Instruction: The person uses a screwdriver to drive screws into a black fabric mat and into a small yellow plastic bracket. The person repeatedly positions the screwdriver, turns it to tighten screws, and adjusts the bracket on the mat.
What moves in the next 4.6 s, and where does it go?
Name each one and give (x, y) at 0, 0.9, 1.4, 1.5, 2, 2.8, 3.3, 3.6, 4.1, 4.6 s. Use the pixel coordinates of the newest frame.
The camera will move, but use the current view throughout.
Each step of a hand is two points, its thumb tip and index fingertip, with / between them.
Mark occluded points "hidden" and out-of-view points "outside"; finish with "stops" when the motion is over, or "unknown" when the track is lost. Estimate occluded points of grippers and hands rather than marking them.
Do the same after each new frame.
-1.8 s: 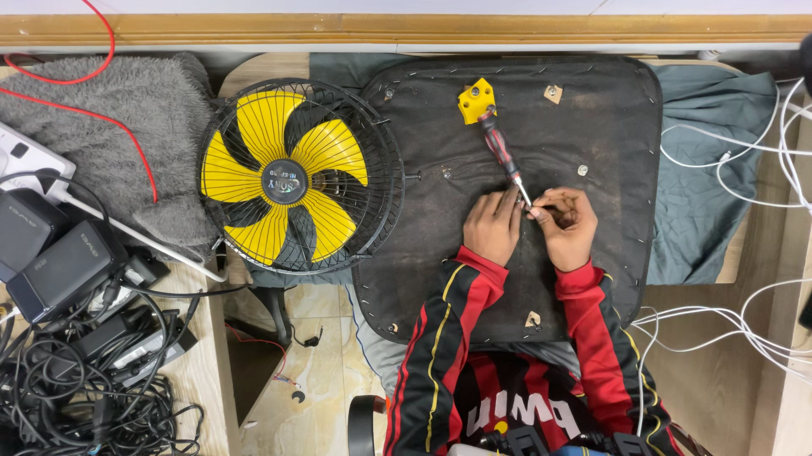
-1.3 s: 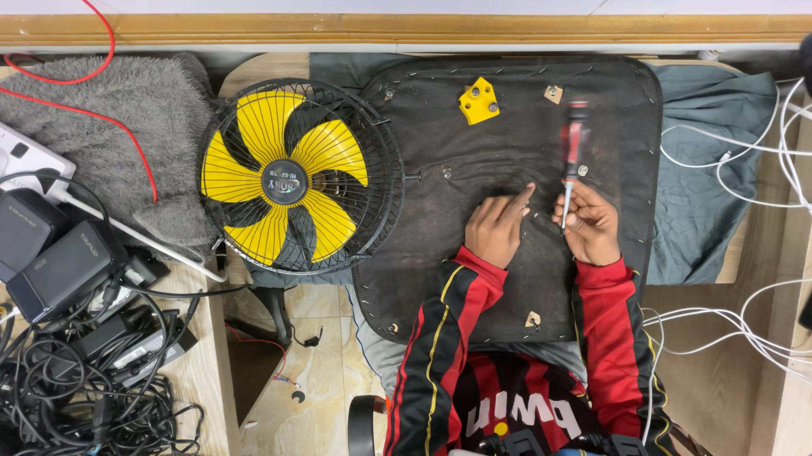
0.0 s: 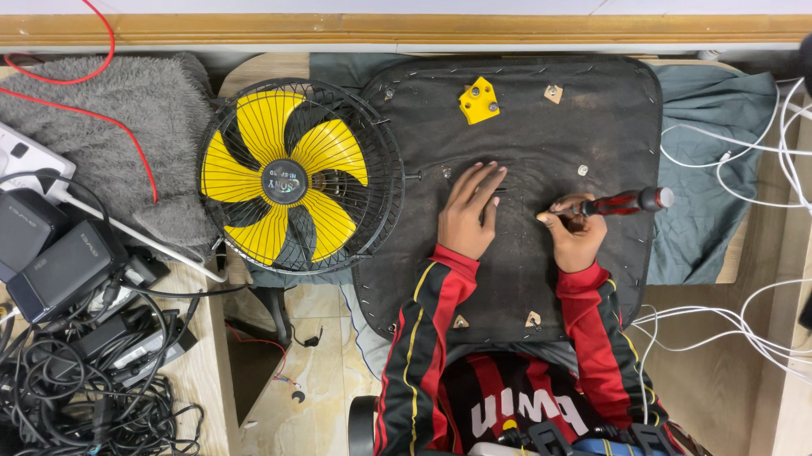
red and black screwdriver: (609, 205) (628, 195) (628, 195) (630, 196) (635, 194) (625, 199) (620, 203) (622, 203) (606, 213) (628, 199)
left hand: (493, 199)/(503, 170) (480, 231)/(483, 219) (483, 221)/(481, 217) (501, 220)/(495, 216) (538, 217)/(535, 213) stops
right hand: (540, 213)/(559, 209) (564, 205)/(570, 200) (562, 206)/(568, 202) (565, 206)/(572, 202) (568, 207)/(577, 202) (562, 209)/(568, 205) (557, 210)/(562, 206) (558, 210)/(563, 206) (555, 212)/(551, 211) (565, 209)/(570, 205)

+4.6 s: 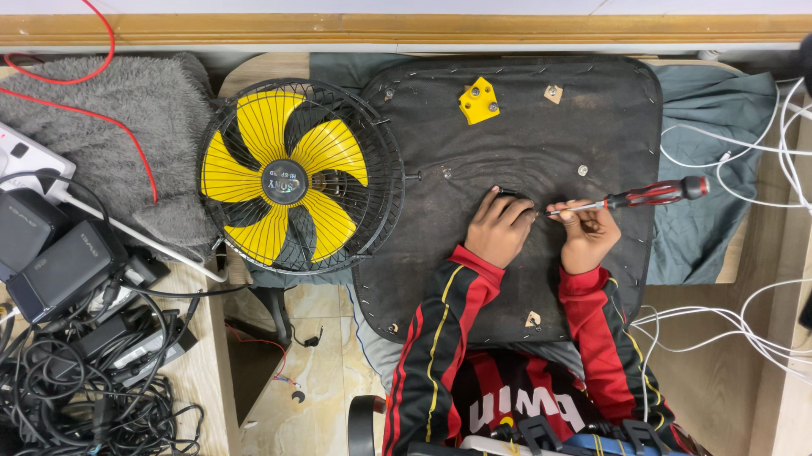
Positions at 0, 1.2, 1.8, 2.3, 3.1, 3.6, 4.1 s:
red and black screwdriver: (628, 199) (605, 216) (621, 210) (612, 216) (620, 218) (620, 219) (605, 215)
right hand: (564, 209)/(570, 204) (555, 214)/(550, 213) (560, 211)/(564, 209) (553, 214)/(555, 212) (559, 213)/(562, 211) (557, 214)/(561, 211) (555, 213)/(549, 211)

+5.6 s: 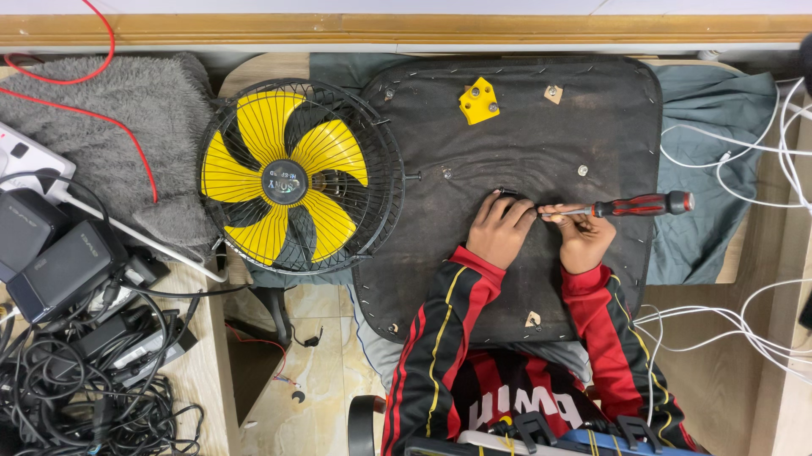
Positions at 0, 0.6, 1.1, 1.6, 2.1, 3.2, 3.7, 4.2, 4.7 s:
red and black screwdriver: (618, 206) (589, 214) (605, 208) (595, 202) (600, 203) (608, 203) (606, 199) (635, 200) (636, 207)
right hand: (556, 213)/(558, 207) (553, 212)/(546, 211) (550, 212)/(550, 205) (552, 213)/(553, 205) (551, 211)/(557, 207) (550, 213)/(550, 209) (553, 212)/(555, 208) (573, 211)/(580, 207) (572, 211)/(583, 207)

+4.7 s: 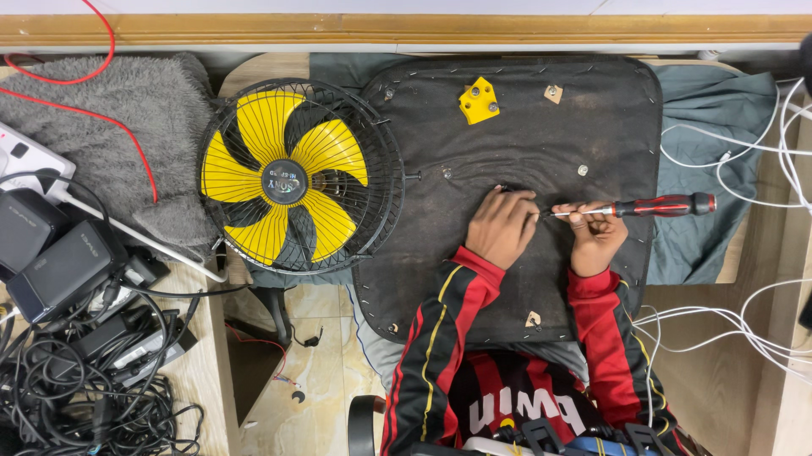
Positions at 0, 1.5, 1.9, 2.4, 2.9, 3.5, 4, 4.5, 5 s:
red and black screwdriver: (636, 208) (613, 184) (612, 196) (624, 198) (603, 208) (608, 214) (601, 224) (613, 207) (607, 209)
left hand: (534, 216)/(529, 212) (540, 237)/(535, 203) (541, 230)/(542, 199) (536, 234)/(538, 193) stops
right hand: (572, 211)/(583, 208) (556, 209)/(563, 200) (554, 217)/(561, 210) (562, 211)/(571, 204) (545, 214)/(559, 209) (553, 215)/(554, 212) (549, 216)/(550, 214) (557, 215)/(558, 194) (552, 215)/(555, 209)

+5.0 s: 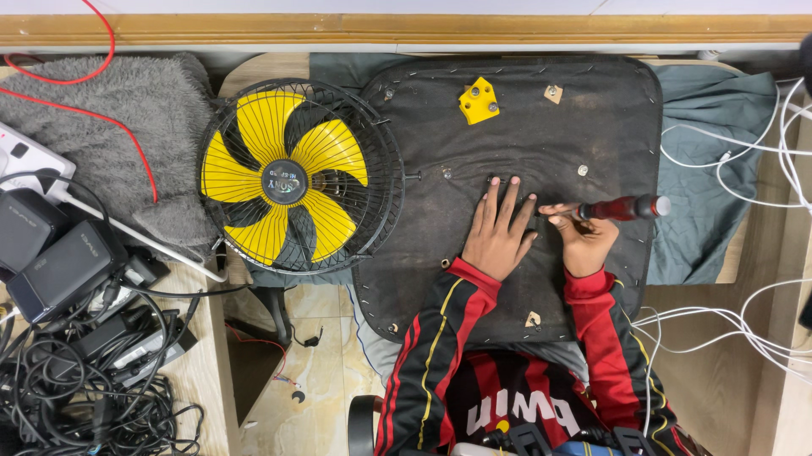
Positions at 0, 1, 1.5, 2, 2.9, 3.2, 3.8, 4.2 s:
red and black screwdriver: (606, 209) (590, 208) (618, 202) (628, 203) (602, 212) (597, 213) (609, 206) (600, 214)
left hand: (535, 234)/(531, 195) (534, 233)/(532, 196) (534, 234)/(532, 197) (532, 238)/(531, 218) (527, 235)/(528, 219) (527, 233)/(529, 219) (527, 235)/(529, 218) (541, 248)/(509, 188)
right hand: (552, 215)/(555, 209) (547, 215)/(557, 207) (561, 209)/(572, 204) (567, 211)/(581, 204) (548, 213)/(560, 210) (550, 212)/(552, 210) (552, 212)/(556, 209) (553, 215)/(552, 197)

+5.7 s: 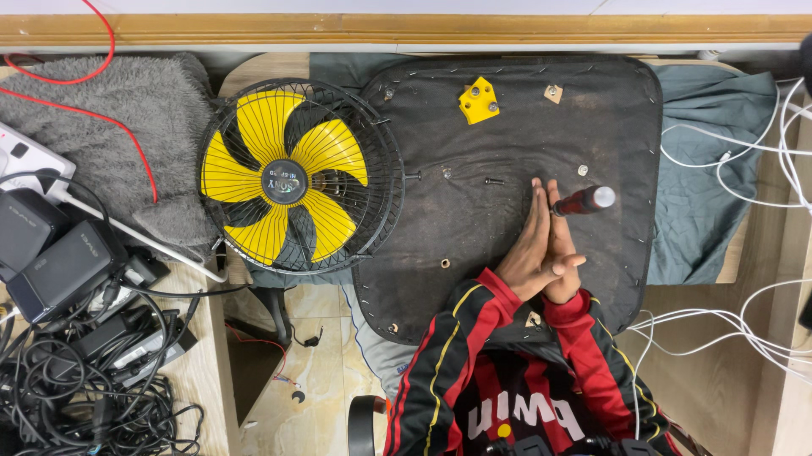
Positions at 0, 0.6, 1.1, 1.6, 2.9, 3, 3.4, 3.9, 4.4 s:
red and black screwdriver: (574, 204) (586, 207) (583, 213) (571, 231) (554, 249) (557, 247) (537, 211) (573, 219) (589, 225)
left hand: (575, 261)/(536, 190) (570, 277)/(542, 195) (576, 273)/(542, 194) (573, 282)/(537, 199) (548, 234)/(551, 197) (542, 234)/(548, 195) (544, 214)/(541, 197) (551, 221)/(558, 205) (580, 239)/(530, 155)
right hand: (568, 263)/(553, 192) (592, 254)/(555, 189) (573, 273)/(555, 198) (559, 264)/(543, 213) (547, 244)/(556, 216) (553, 240)/(554, 219) (576, 218)/(586, 199) (597, 225)/(608, 205) (586, 233)/(618, 185)

